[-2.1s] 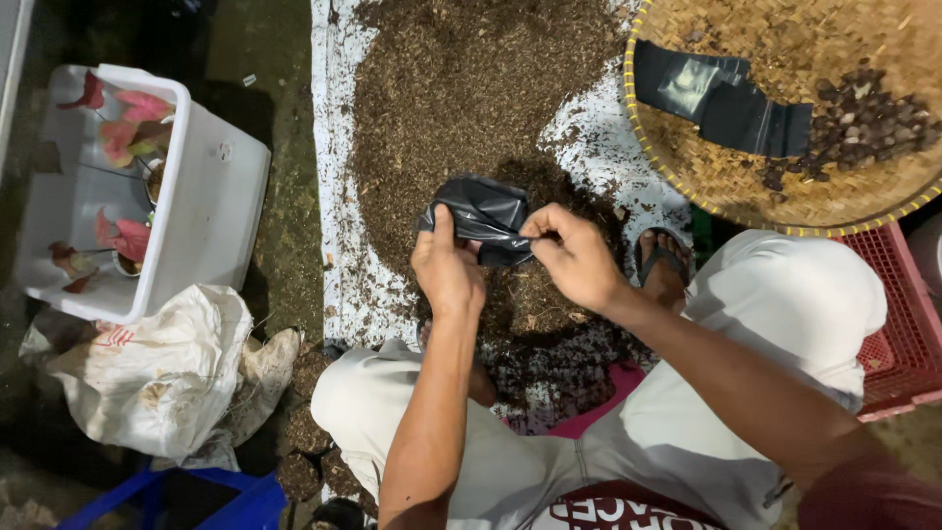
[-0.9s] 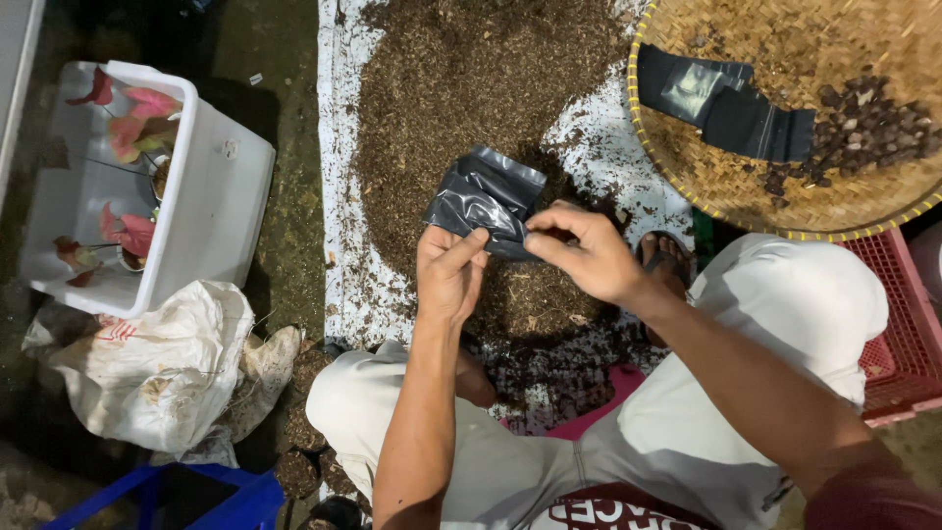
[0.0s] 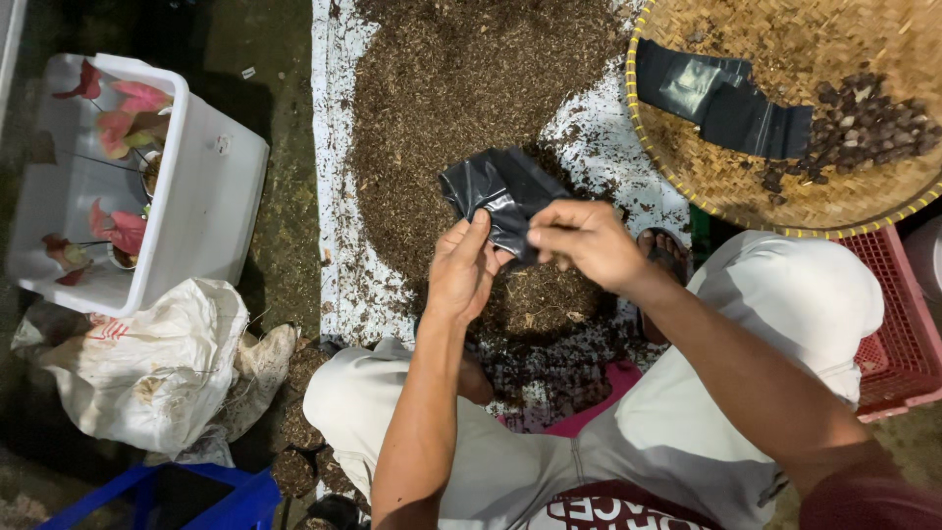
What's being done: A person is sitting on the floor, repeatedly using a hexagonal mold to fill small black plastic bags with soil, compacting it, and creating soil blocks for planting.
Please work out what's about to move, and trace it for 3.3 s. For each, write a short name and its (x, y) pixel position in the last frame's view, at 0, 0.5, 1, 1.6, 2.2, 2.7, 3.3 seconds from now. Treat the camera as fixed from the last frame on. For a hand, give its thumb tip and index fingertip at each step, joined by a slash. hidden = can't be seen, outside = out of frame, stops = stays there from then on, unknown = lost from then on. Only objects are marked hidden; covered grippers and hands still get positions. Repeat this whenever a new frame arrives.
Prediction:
black plastic planting bag: (500, 199) (519, 216) (503, 229) (509, 214) (542, 229) (542, 246) (503, 268)
left hand: (489, 219)/(507, 223) (527, 241)/(524, 235) (500, 219)/(496, 221) (519, 256)/(500, 192) (503, 276)/(502, 222) (523, 295)/(529, 298) (487, 282)/(459, 263)
right hand: (538, 242)/(531, 242) (549, 214)/(548, 218) (534, 223)/(535, 226) (533, 260)/(535, 226) (595, 213)/(592, 197) (576, 216)/(576, 213) (529, 255)/(527, 249)

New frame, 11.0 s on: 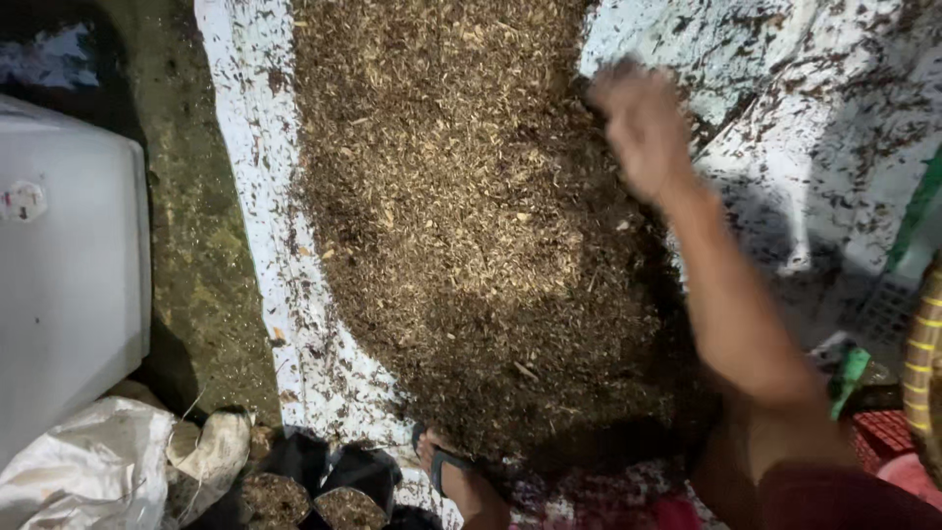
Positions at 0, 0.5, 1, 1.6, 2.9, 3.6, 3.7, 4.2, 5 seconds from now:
black plastic planting bag: hidden hidden hidden outside (558, 414) (556, 443) (564, 438) (564, 416) (571, 416)

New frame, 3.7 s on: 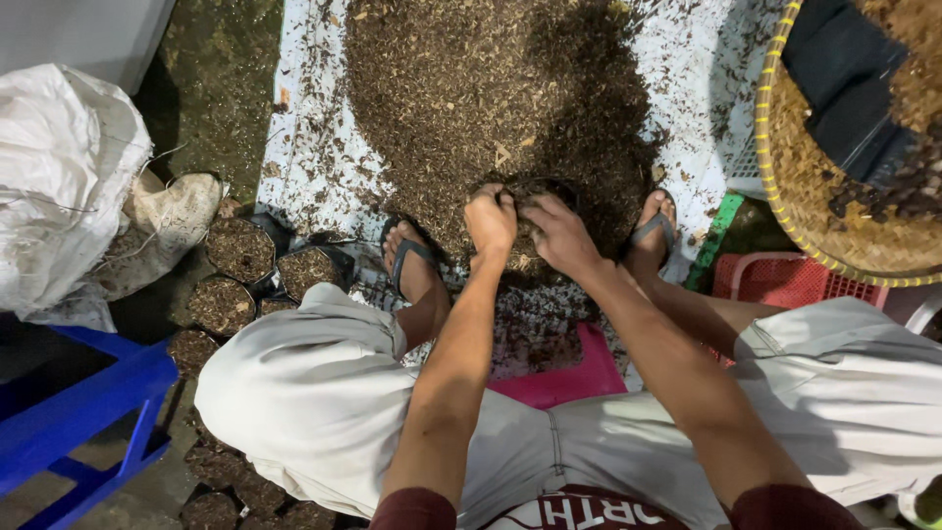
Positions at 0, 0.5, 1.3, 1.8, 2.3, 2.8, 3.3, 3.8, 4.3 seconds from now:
left hand: (504, 198)/(506, 190) (513, 232)/(501, 236) (513, 251)/(494, 250) (521, 239)/(503, 233) (522, 240)/(504, 231) (513, 252)/(508, 248) (519, 223)/(500, 215) (511, 214)/(495, 216) (497, 225)/(494, 225)
right hand: (531, 233)/(522, 219) (521, 226)/(520, 221) (590, 150)/(626, 149) (577, 192)/(589, 167) (545, 215)/(549, 209) (507, 227)/(512, 216) (548, 249)/(539, 226) (536, 238)/(535, 227) (510, 224)/(505, 221)

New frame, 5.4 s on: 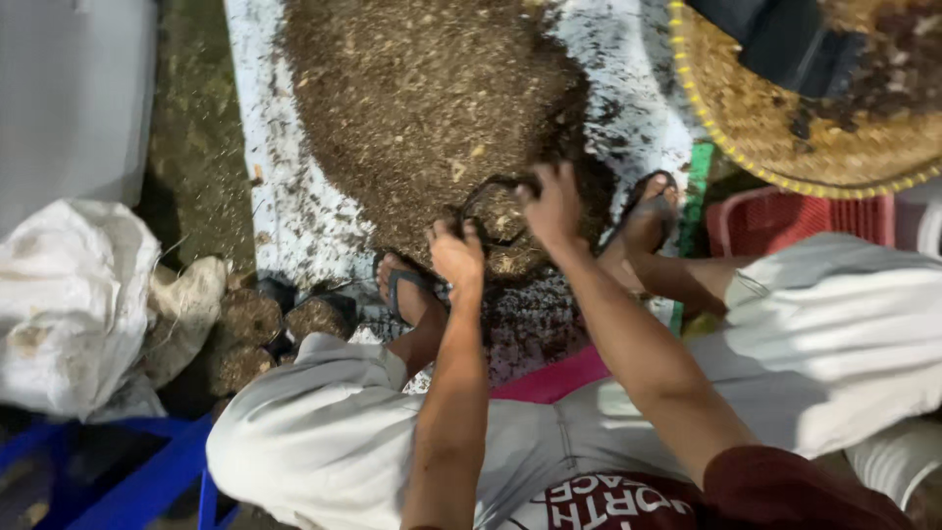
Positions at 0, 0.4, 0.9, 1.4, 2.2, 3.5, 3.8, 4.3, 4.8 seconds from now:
small brown plant bulb: hidden (808, 117) (808, 117) (808, 117) hidden (818, 88) (803, 92) (807, 86) (792, 81)
left hand: (468, 229)/(452, 229) (473, 235)/(449, 231) (483, 202)/(480, 189) (484, 196)/(479, 185) (467, 227)/(441, 224) (457, 259)/(442, 252) (461, 260)/(444, 253) (462, 259)/(445, 255) (459, 260)/(443, 264)
right hand: (518, 193)/(530, 178) (512, 212)/(515, 187) (506, 195)/(504, 188) (518, 190)/(522, 185) (776, 86)/(774, 71) (817, 123)/(812, 80) (796, 125)/(790, 91) (787, 114)/(792, 89) (762, 89)/(761, 73)

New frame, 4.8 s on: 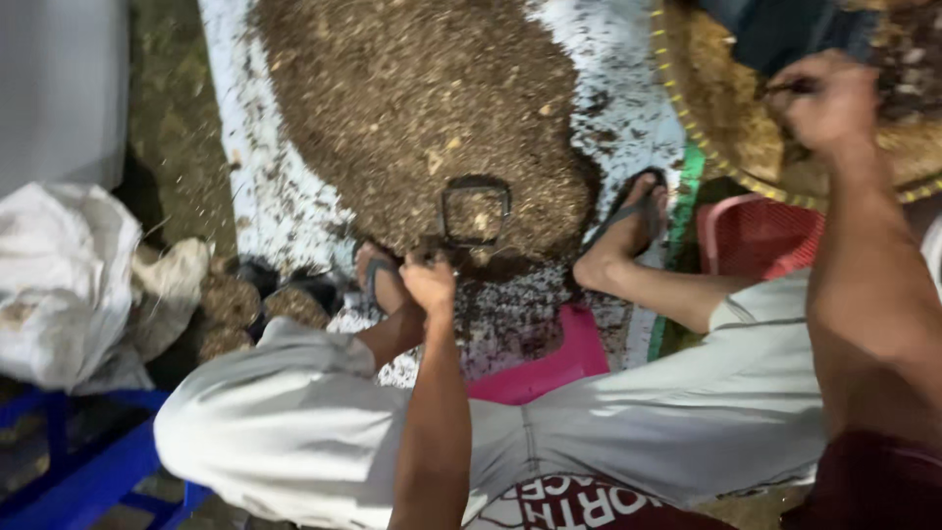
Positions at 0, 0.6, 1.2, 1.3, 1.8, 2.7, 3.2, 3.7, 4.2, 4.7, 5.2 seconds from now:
small brown plant bulb: (799, 87) (486, 209) hidden hidden hidden hidden hidden hidden hidden hidden hidden
left hand: (441, 253)/(425, 256) (444, 258)/(431, 256) (464, 237)/(465, 223) (468, 237)/(470, 226) (469, 218)/(462, 213) (457, 234)/(458, 216) (465, 226)/(462, 213) (467, 235)/(457, 225) stops
right hand: (765, 93)/(765, 75) (478, 226)/(475, 214) (486, 223)/(481, 215) (489, 230)/(479, 216) (484, 220)/(480, 208) (484, 230)/(482, 219) (495, 217)/(490, 207) (502, 230)/(505, 216) (494, 215)/(499, 206) (490, 240)/(491, 230) (489, 195)/(488, 183)

